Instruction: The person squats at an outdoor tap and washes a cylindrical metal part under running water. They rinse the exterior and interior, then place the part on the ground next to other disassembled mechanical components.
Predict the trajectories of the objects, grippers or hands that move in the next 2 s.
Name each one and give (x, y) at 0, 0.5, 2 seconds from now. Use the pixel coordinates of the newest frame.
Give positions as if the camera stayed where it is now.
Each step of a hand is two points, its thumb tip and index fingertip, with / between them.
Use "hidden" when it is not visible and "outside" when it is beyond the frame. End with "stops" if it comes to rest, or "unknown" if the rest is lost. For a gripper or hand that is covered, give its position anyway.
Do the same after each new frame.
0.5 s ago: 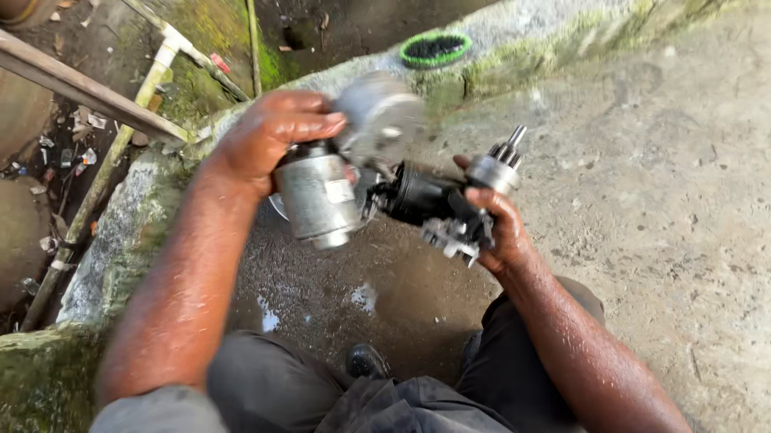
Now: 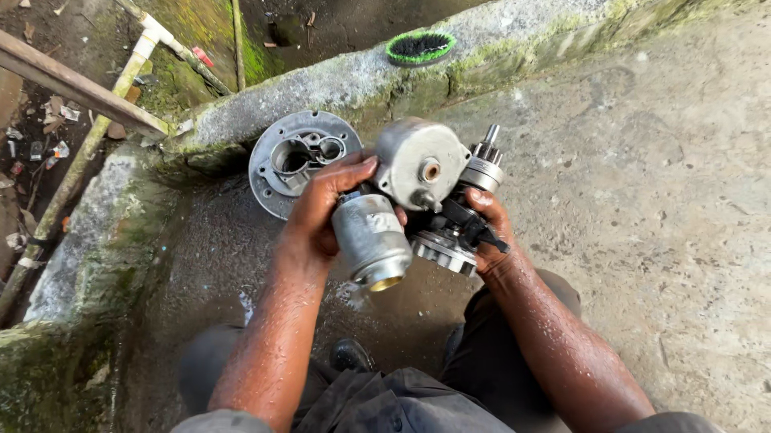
silver cylindrical solenoid: (371, 241) (361, 240) (317, 229)
round aluminium end cap: (422, 165) (416, 172) (475, 160)
bunch of starter parts with pinion gear and black cylinder: (460, 210) (462, 213) (486, 208)
left hand: (366, 161)/(390, 157) (370, 167)/(378, 148) (319, 186)/(311, 182)
right hand: (474, 195)/(447, 183) (478, 193)/(465, 184) (503, 202)/(497, 191)

